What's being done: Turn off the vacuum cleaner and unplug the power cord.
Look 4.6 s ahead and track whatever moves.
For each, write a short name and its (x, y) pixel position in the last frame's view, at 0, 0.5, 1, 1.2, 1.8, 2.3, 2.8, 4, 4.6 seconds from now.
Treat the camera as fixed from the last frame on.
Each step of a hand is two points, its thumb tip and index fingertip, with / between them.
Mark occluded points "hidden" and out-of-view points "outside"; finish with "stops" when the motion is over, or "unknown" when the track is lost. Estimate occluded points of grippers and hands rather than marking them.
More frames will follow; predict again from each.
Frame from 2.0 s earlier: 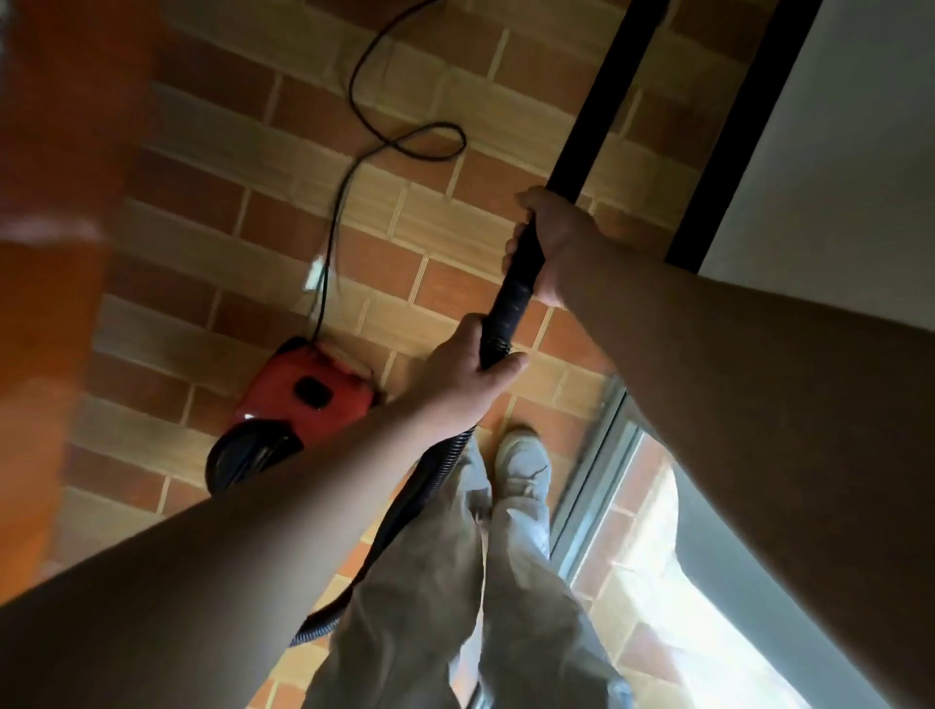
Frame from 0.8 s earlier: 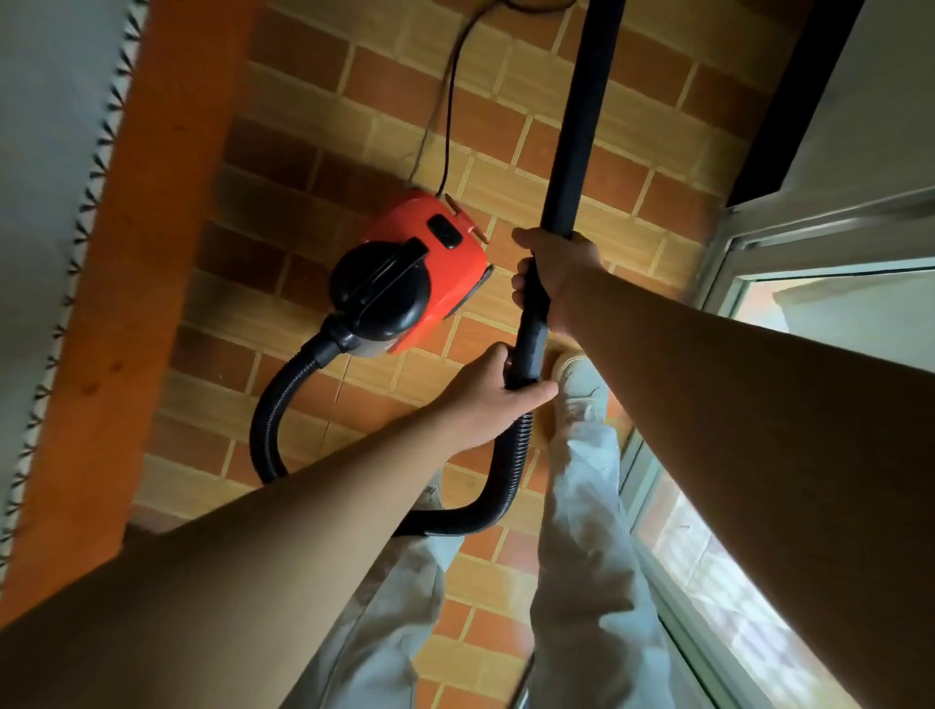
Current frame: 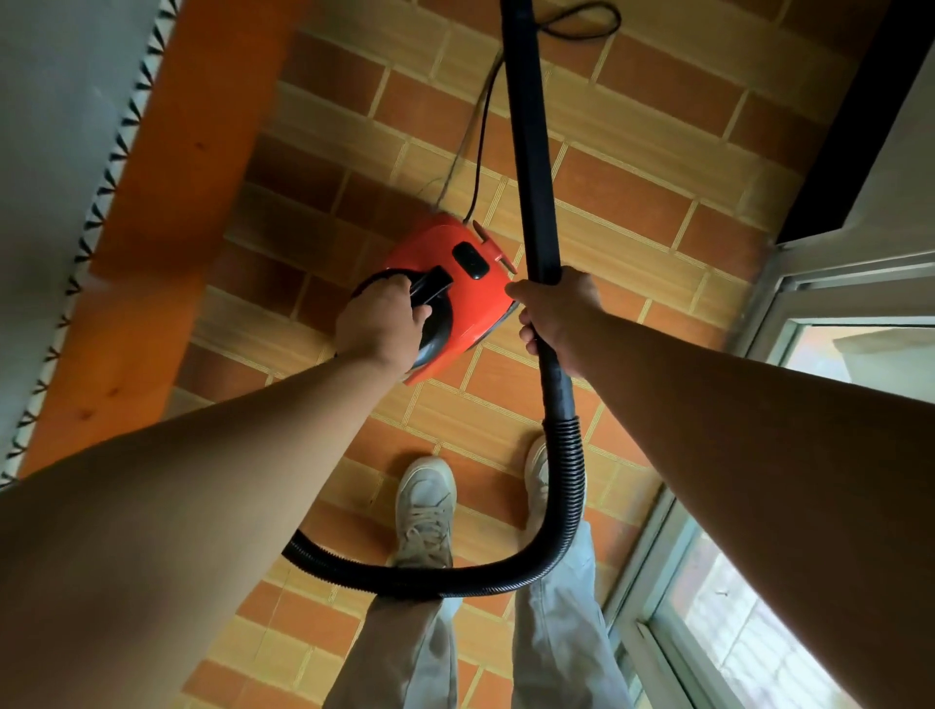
red canister vacuum cleaner: (438, 297) (469, 282) (497, 266) (498, 267) (499, 276) (501, 259) (495, 277) (481, 290) (480, 287)
black vacuum wand with hose: (539, 219) (613, 150) (664, 111) (650, 135) (603, 186) (599, 200) (589, 218) (591, 229) (575, 228)
left hand: (427, 299)/(407, 292) (478, 260)/(455, 266) (531, 235)/(500, 243) (528, 248)/(502, 251) (517, 262)/(496, 258) (513, 259)/(500, 255) (482, 250)/(530, 189) (493, 261)/(541, 213) (464, 267)/(546, 255)
right hand: (508, 293)/(522, 290) (590, 228)/(605, 223) (651, 184)/(668, 182) (619, 194)/(637, 206) (561, 243)/(577, 267) (537, 235)/(547, 265) (535, 239)/(538, 270) (529, 255)/(541, 281) (532, 267)/(540, 287)

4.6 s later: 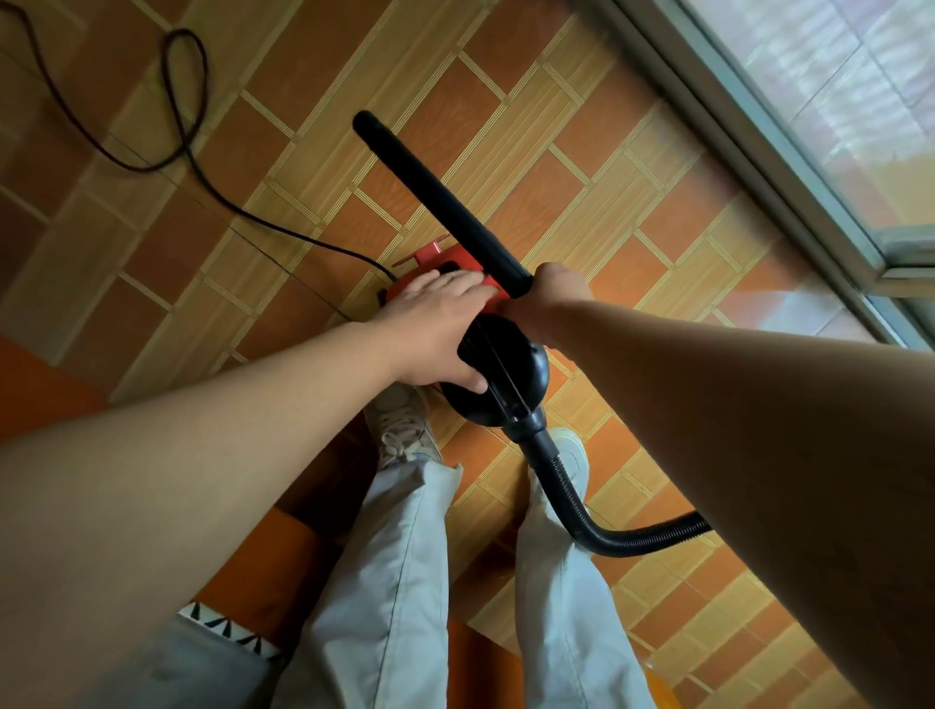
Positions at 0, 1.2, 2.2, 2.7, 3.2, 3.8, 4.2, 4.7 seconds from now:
red canister vacuum cleaner: (482, 333) (481, 301) (480, 303) (484, 306) (492, 298) (481, 271) (473, 264) (471, 267)
black vacuum wand with hose: (475, 238) (499, 247) (517, 230) (519, 219) (541, 210) (557, 188) (562, 185) (551, 191)
left hand: (491, 383)/(496, 281) (496, 347)/(490, 304) (477, 352)/(511, 207) (496, 360)/(564, 281) (485, 334)/(567, 275) (485, 303)/(561, 236) (483, 305)/(545, 215) (491, 297)/(542, 214)
right hand: (502, 298)/(527, 297) (551, 260)/(558, 232) (551, 240)/(572, 218) (569, 234)/(589, 216) (599, 226)/(621, 214) (601, 203)/(626, 190) (596, 200)/(619, 196) (587, 204)/(609, 195)

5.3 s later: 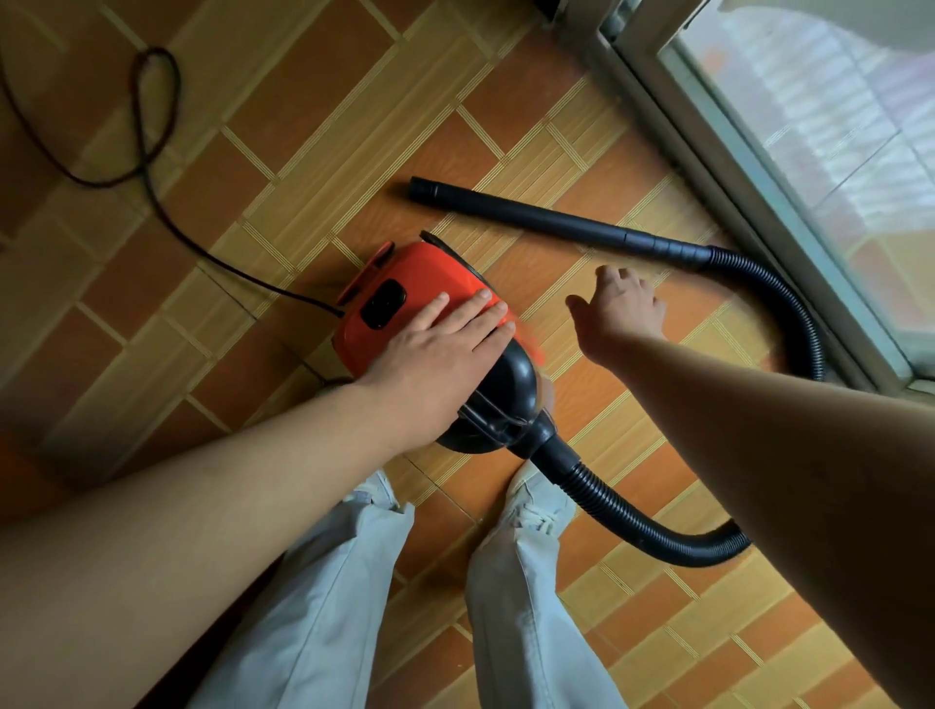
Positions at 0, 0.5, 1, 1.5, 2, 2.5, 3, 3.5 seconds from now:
left hand: (447, 389)/(512, 308) (365, 444)/(387, 324) (191, 339)/(206, 239) unknown
right hand: (571, 290)/(601, 280) (532, 345)/(550, 329) (329, 297)/(367, 294) unknown

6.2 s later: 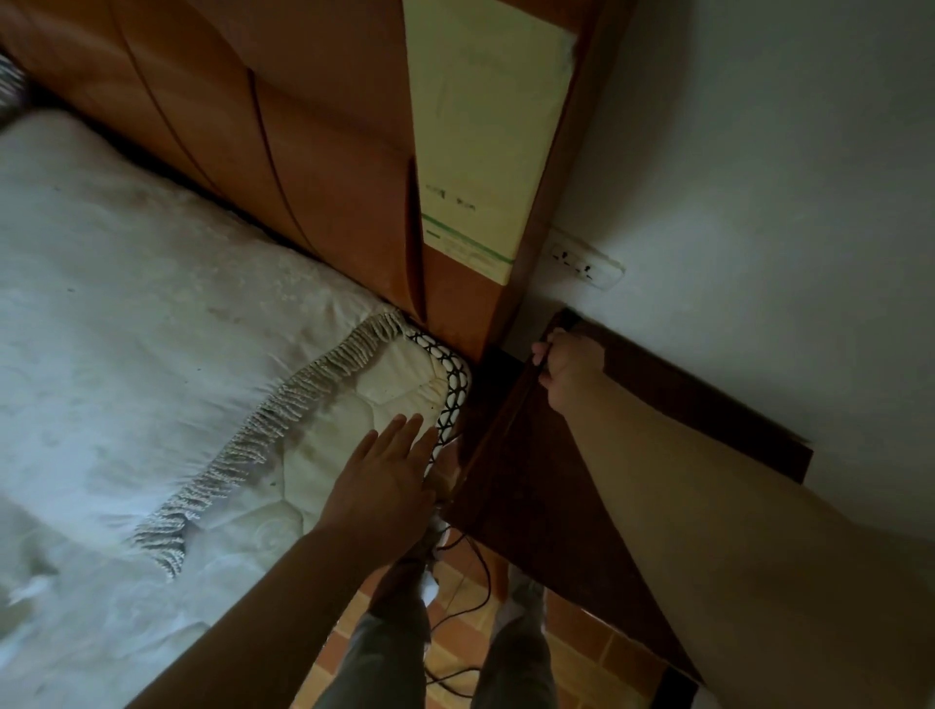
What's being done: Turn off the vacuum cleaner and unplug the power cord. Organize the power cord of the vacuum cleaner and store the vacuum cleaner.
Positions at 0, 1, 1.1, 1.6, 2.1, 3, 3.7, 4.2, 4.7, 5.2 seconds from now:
black power cord with plug: (475, 548) outside outside outside outside outside outside outside outside outside
left hand: (442, 474)/(436, 412) (581, 705)/(624, 661) outside outside outside outside outside outside outside outside
right hand: (550, 340)/(545, 336) (648, 653)/(631, 652) outside outside outside outside outside outside outside outside

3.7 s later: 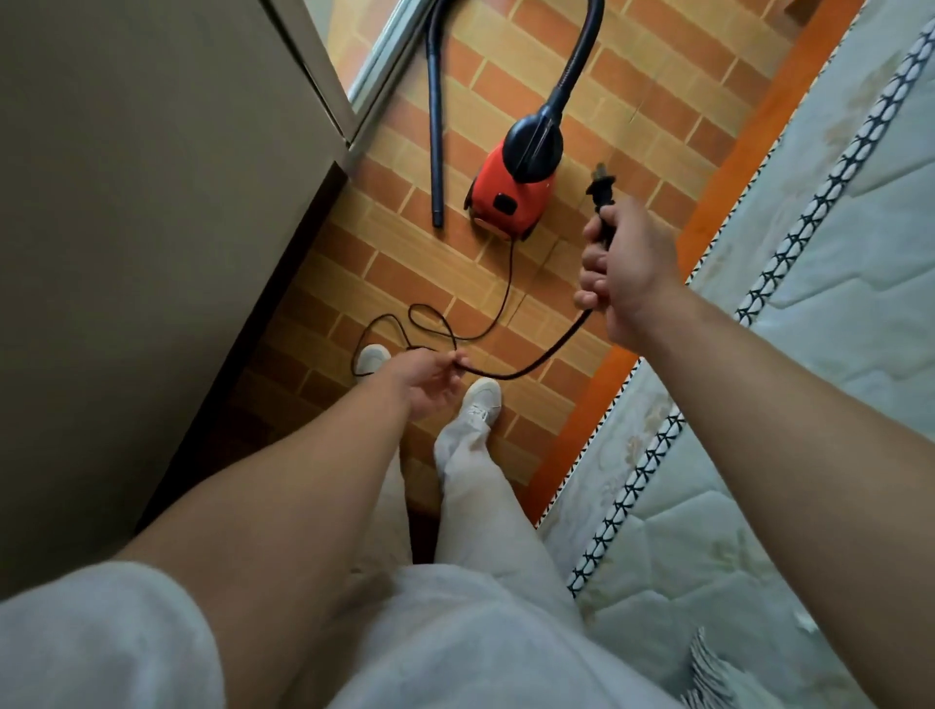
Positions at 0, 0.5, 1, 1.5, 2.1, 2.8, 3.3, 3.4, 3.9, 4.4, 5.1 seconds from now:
black power cord with plug: (475, 371) (419, 315) (419, 312) (435, 299) (433, 284) (460, 305) (452, 322) (456, 323) (451, 323) (467, 293) (475, 304)
left hand: (459, 361)/(470, 360) (432, 320)/(428, 302) (425, 327)/(422, 313) (436, 321)/(437, 305) (415, 297)/(409, 279) (455, 319)/(455, 326) (428, 354)/(431, 328) (426, 357)/(423, 334) (422, 343)/(413, 339) (459, 291)/(448, 301) (468, 303)/(455, 310)
right hand: (604, 223)/(595, 235) (469, 256)/(470, 276) (472, 274)/(472, 286) (441, 291)/(438, 297) (460, 308)/(458, 312) (502, 287)/(502, 294) (497, 304)/(504, 303) (500, 307)/(506, 307) (506, 312)/(506, 310) (513, 302)/(518, 308) (472, 321)/(483, 291)

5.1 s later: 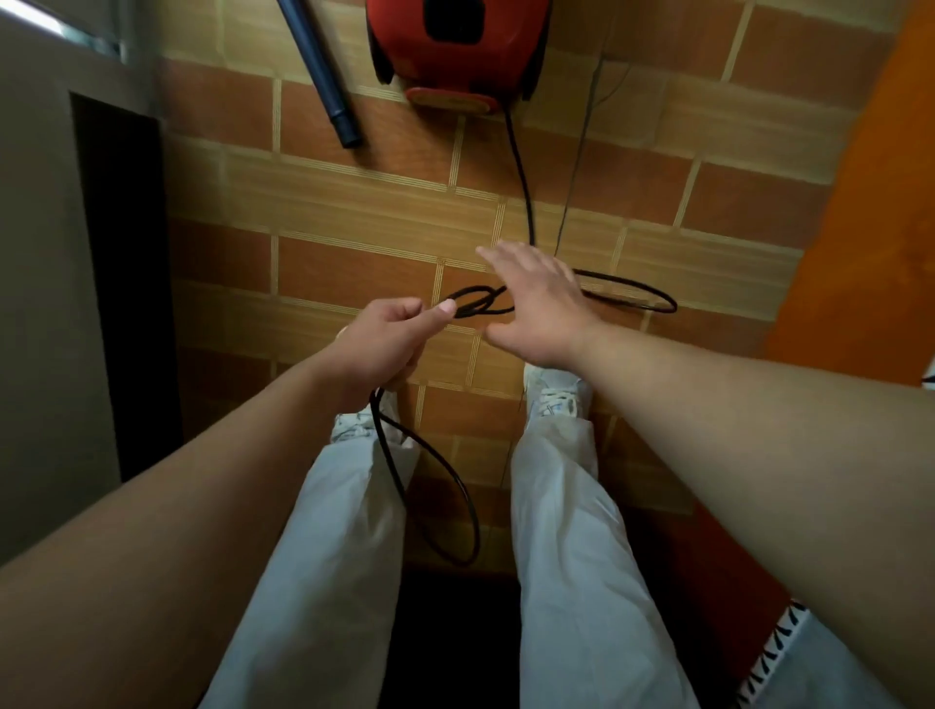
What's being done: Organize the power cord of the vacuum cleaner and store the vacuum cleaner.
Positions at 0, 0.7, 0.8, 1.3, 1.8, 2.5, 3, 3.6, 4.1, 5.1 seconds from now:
black power cord with plug: (470, 304) (407, 224) (412, 225) (428, 343) (469, 343) (497, 337) (529, 341) (538, 351) (529, 339) (580, 256)
left hand: (455, 308)/(431, 335) (356, 245)/(336, 269) (347, 241)/(340, 256) (441, 221)/(426, 248) (547, 298)/(479, 253) (563, 224)/(529, 254) (472, 238)/(505, 292) (458, 399)/(477, 412) (495, 388)/(456, 351) (537, 307)/(527, 286)
right hand: (482, 328)/(483, 253) (451, 219)/(452, 260) (453, 219)/(465, 257) (437, 296)/(414, 297) (470, 304)/(450, 272) (496, 275)/(485, 278) (490, 301)/(500, 301) (519, 297)/(508, 304) (531, 283)/(527, 285) (583, 184)/(581, 173)

